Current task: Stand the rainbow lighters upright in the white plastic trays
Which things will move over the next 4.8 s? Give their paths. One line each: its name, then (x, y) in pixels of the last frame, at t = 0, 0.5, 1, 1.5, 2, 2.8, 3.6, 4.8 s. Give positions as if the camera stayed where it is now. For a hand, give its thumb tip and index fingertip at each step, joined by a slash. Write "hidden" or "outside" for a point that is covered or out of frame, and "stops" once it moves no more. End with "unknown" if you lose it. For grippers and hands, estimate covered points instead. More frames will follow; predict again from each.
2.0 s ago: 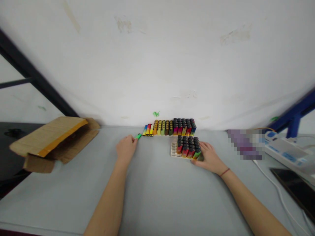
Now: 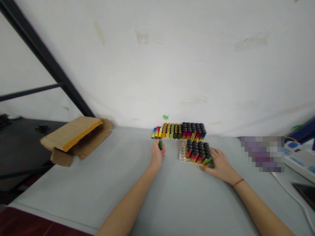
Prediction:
green-yellow rainbow lighter: (160, 145) (163, 146) (172, 145) (186, 154) (189, 154) (189, 158) stops
blue-yellow rainbow lighter: (154, 132) (154, 132) (154, 132) (154, 132) (154, 132) (154, 132) (151, 141) (160, 143)
left hand: (158, 137)/(161, 149) (162, 138)/(163, 150) (174, 142)/(174, 142) (186, 153)/(187, 150) (187, 157)/(188, 151) (153, 134)/(154, 129) (153, 141)/(148, 140) (156, 133)/(161, 144)

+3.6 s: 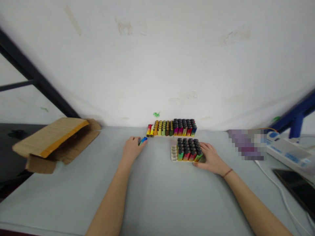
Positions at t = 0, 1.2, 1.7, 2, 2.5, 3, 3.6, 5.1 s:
blue-yellow rainbow lighter: (143, 140) (151, 141) (149, 141) (149, 141) (150, 141) (166, 146) (171, 143) (174, 142)
left hand: (145, 140)/(140, 139) (147, 131)/(153, 142) (147, 135)/(150, 143) (146, 134)/(150, 142) (148, 135)/(151, 143) (169, 147)/(169, 145) (169, 144)/(170, 140) (148, 135)/(148, 130)

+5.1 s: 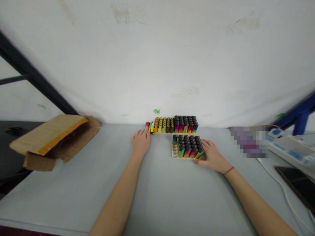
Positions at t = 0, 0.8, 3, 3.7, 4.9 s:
red-yellow rainbow lighter: (147, 126) (136, 132) (150, 140) (148, 139) (173, 142)
left hand: (148, 132)/(148, 127) (137, 134)/(137, 134) (146, 134)/(151, 143) (144, 132)/(150, 141) (173, 144)/(173, 137)

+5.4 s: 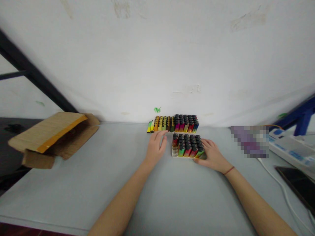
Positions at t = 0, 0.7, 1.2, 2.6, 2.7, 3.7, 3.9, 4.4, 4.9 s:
green-yellow rainbow lighter: (149, 127) (144, 130) (143, 134) (146, 135) (147, 136) (168, 139) (172, 142) (175, 144) (175, 144)
left hand: (164, 137)/(167, 131) (145, 133)/(144, 134) (143, 136)/(142, 134) (143, 130)/(148, 137) (142, 130)/(148, 137) (171, 140)/(172, 138) (174, 143)/(176, 140) (174, 146)/(175, 142) (152, 132)/(154, 128)

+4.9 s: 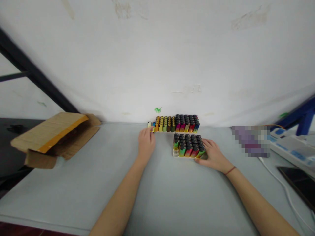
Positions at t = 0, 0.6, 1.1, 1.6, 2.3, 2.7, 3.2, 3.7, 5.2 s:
white-yellow rainbow lighter: (149, 125) (142, 134) (141, 132) (145, 135) (153, 139) (154, 138) (153, 137) (151, 138) (177, 147)
left hand: (153, 132)/(155, 128) (143, 136)/(141, 137) (141, 133)/(140, 132) unknown

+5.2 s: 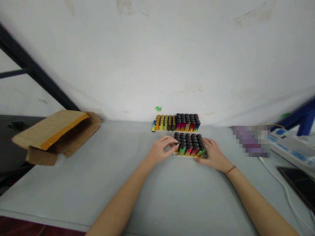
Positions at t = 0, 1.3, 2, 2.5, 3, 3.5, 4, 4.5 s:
blue-yellow rainbow lighter: (154, 126) (149, 136) (151, 136) (153, 136) (148, 135) (148, 135) (153, 134) (171, 143)
left hand: (176, 146)/(178, 144) (150, 137)/(149, 134) unknown

